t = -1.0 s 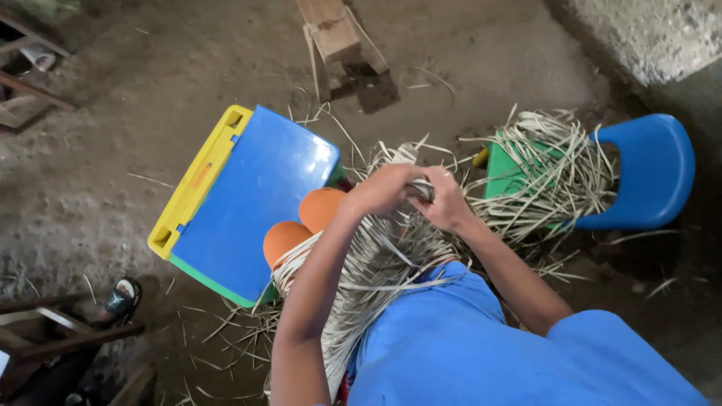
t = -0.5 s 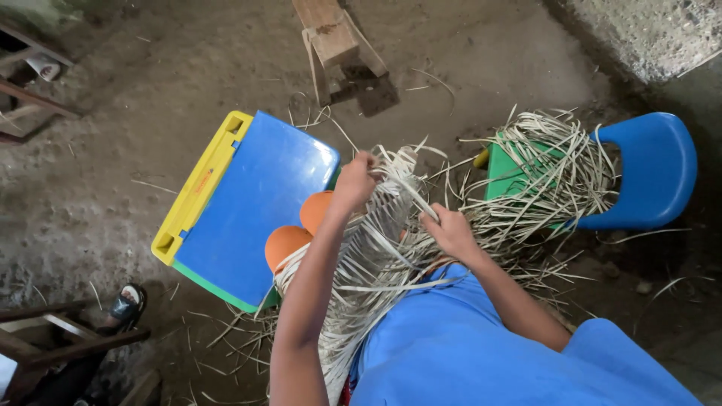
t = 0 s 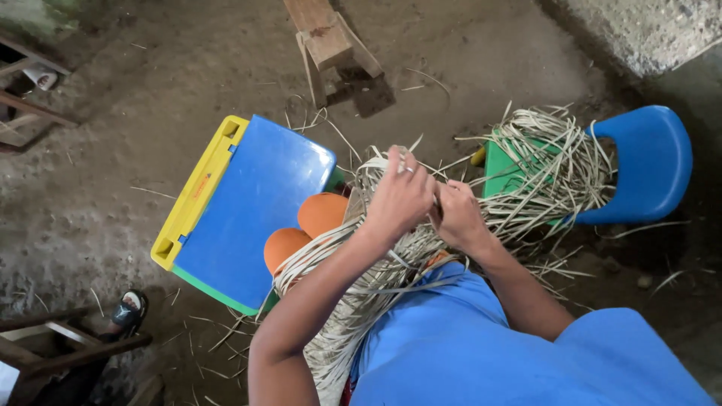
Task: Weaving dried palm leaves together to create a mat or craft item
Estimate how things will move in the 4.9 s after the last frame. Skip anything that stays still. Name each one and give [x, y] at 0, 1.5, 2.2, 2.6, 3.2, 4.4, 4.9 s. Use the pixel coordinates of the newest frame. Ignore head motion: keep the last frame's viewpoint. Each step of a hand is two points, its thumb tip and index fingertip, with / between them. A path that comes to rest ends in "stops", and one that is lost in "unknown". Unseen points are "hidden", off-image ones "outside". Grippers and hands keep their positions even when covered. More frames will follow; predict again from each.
partly woven palm leaf mat: [368, 274] [361, 266] [366, 266] [365, 257] [365, 263] [362, 268] [357, 271]
left hand: [419, 178]/[419, 174] [241, 76]/[243, 60] [431, 174]/[423, 174] [231, 18]/[229, 16] [395, 182]/[392, 184] [389, 186]/[391, 183] [114, 202]/[129, 183]
right hand: [425, 201]/[435, 204] [444, 219]/[449, 225] [425, 205]/[433, 213] [421, 235]/[432, 229] [415, 215]/[410, 205] [402, 192]/[399, 189] [407, 200]/[401, 200]

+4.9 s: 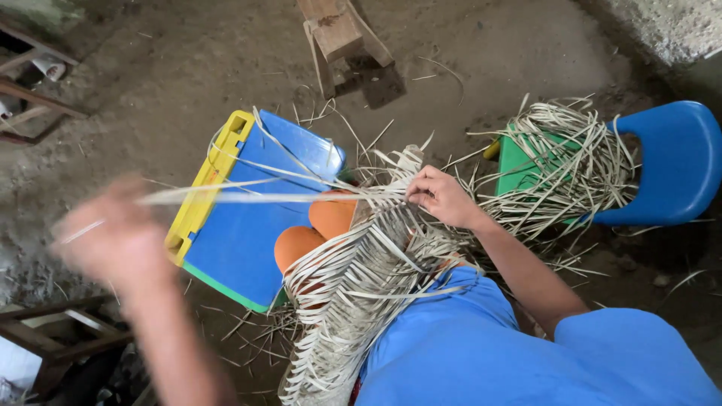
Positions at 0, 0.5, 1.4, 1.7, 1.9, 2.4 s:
left hand: [112, 204]/[128, 183] [93, 381]/[84, 367] [385, 212]/[381, 213] [381, 212]/[377, 217] [373, 215]/[369, 215] [375, 214]/[364, 212]
right hand: [414, 199]/[408, 200] [396, 190]/[389, 185] [357, 187]/[368, 190] [378, 105]/[381, 111] outside [400, 168]/[403, 163]

